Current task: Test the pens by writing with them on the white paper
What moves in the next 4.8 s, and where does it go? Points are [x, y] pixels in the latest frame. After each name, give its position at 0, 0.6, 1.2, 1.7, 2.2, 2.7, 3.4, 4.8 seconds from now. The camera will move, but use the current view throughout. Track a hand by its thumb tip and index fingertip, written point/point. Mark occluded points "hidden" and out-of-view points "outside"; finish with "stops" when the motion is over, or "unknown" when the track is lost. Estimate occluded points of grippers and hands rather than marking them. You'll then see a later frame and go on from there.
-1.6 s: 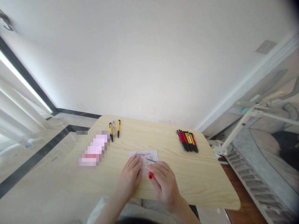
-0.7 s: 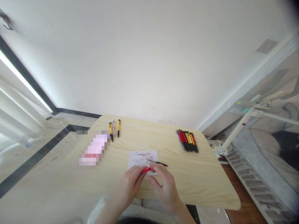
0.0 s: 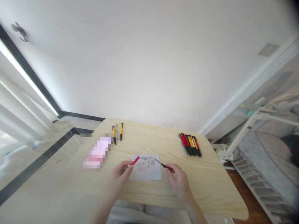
red pen: [135, 162] [138, 170] [142, 175] [144, 172] stops
black pen grip with refill: [164, 166] [162, 171] [161, 176] [156, 173] [152, 172] [151, 175] [151, 175] [152, 178]
left hand: [132, 166]/[133, 165] [135, 168]/[131, 173] [138, 173]/[136, 176] [138, 167]/[140, 171] [135, 166]/[136, 169] [136, 166]/[137, 168] [136, 166]/[138, 168] [140, 165]/[140, 167]
right hand: [167, 169]/[165, 166] [166, 175]/[163, 172] [165, 179]/[160, 176] [158, 177]/[157, 174] [156, 176]/[153, 171] [154, 177]/[151, 179] [154, 178]/[153, 175] [157, 177]/[154, 191]

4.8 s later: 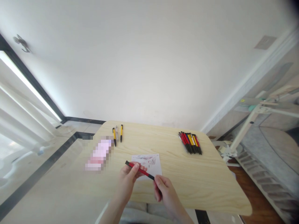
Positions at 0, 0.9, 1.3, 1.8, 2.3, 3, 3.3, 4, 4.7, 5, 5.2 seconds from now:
red pen: [142, 171] [126, 170] [132, 171] [134, 168] [135, 168] [131, 167] [140, 166] [182, 143] stops
black pen grip with refill: [151, 177] [135, 179] [141, 181] [143, 178] [143, 176] [142, 175] [147, 175] [184, 148] stops
yellow pen: [121, 133] [121, 133] [121, 133] [121, 133] [121, 133] [121, 133] [121, 133] [121, 133] [122, 127] [130, 135] [136, 140]
black pen grip: [121, 139] [121, 139] [121, 139] [121, 139] [121, 139] [121, 139] [121, 139] [121, 139] [130, 146] [134, 149] [137, 151]
left hand: [139, 165]/[140, 166] [117, 156]/[122, 157] [123, 157]/[128, 159] [126, 153]/[131, 159] [128, 153]/[130, 158] [124, 154]/[127, 156] [132, 154]/[139, 153] [121, 149]/[120, 147] [125, 134]/[123, 137] unknown
right hand: [156, 176]/[154, 190] [154, 182]/[151, 180] [145, 188]/[143, 192] [148, 185]/[146, 191] [149, 178]/[145, 185] [156, 177]/[153, 174] [152, 180]/[149, 180] [182, 148]/[185, 153] [184, 157]/[186, 164] [174, 159]/[177, 167] [162, 160]/[164, 169]

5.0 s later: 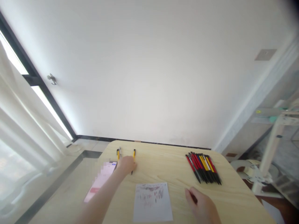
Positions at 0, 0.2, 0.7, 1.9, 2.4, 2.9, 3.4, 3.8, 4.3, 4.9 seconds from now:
yellow pen: [134, 158] [141, 165] [147, 190] [140, 196] [138, 190] [137, 187] [135, 182] [133, 181] [126, 184] [135, 187]
black pen grip: [139, 176] [141, 179] [157, 206] [152, 202] [150, 195] [149, 189] [155, 187] [161, 185] [165, 192] [158, 190]
thin pen refill: hidden hidden hidden hidden hidden hidden [146, 183] [144, 177] [138, 181] [149, 187]
right hand: [186, 191]/[191, 204] [171, 194]/[174, 206] [160, 208]/outside [154, 206]/[153, 207] [148, 197]/[148, 193] [150, 191]/[146, 188] [154, 189]/[153, 185] [161, 185]/[160, 183] [162, 193]/[160, 194] [152, 189]/[153, 187]

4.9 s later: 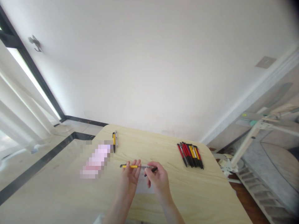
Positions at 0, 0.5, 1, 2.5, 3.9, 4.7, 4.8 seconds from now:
yellow pen: [131, 166] [119, 164] [119, 168] [117, 166] [138, 170] stops
black pen grip: [153, 169] [153, 176] hidden [155, 170] hidden [155, 168] [155, 168]
thin pen refill: [144, 167] [134, 164] [135, 169] [153, 174] hidden hidden hidden
left hand: [131, 165]/[130, 163] [119, 163]/[118, 161] [118, 166]/[118, 165] [117, 165]/[117, 161] [141, 167]/[139, 157] [139, 166]/[135, 160] [139, 167]/[135, 160]
right hand: [148, 168]/[149, 167] [148, 176]/[152, 182] [157, 175]/[153, 172] [154, 178]/[157, 184] [148, 174]/[146, 175] [152, 177]/[149, 174] [151, 177]/[148, 176]

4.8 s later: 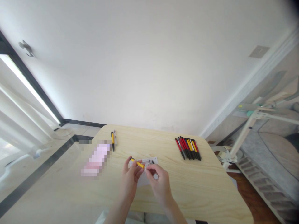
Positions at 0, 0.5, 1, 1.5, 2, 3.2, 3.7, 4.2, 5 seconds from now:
yellow pen: [138, 164] [140, 167] [129, 160] [129, 164] [124, 165] [125, 161] [124, 162] [124, 163] [124, 164]
thin pen refill: hidden [149, 174] [150, 171] hidden hidden [132, 159] [130, 160] [131, 161] [132, 163]
left hand: [137, 162]/[133, 156] [139, 165]/[135, 158] [128, 161]/[128, 159] [129, 163]/[129, 161] [124, 165]/[124, 162] [123, 162]/[124, 159] [123, 163]/[124, 160] [123, 163]/[123, 160] [124, 165]/[124, 162]
right hand: [148, 170]/[146, 170] [145, 174]/[144, 174] [155, 171]/[152, 171] [149, 177]/[150, 180] [146, 175]/[145, 179] [155, 165]/[153, 162] [154, 166]/[151, 161] [160, 165]/[156, 159] [150, 172]/[148, 173]

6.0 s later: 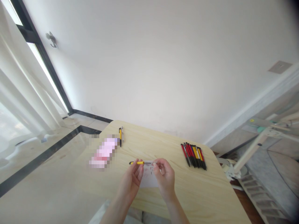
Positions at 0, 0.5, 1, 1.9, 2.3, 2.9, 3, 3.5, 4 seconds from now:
yellow pen: [138, 162] [139, 163] [136, 160] [138, 161] [139, 161] [145, 163] [145, 165] stops
black pen grip: hidden hidden [165, 166] [163, 161] [163, 163] [157, 167] [157, 169] [158, 170] [158, 172]
left hand: [138, 163]/[138, 160] [137, 163]/[137, 160] [134, 160]/[135, 157] [137, 160]/[137, 158] [138, 161]/[138, 159] [144, 163]/[144, 162] [145, 164]/[145, 163] stops
right hand: [155, 165]/[155, 163] [155, 168]/[155, 164] [165, 168]/[166, 169] [165, 162]/[165, 160] [165, 163]/[165, 160] [160, 169]/[156, 167] [161, 169]/[157, 171] [161, 172]/[159, 169] [163, 172]/[159, 175]

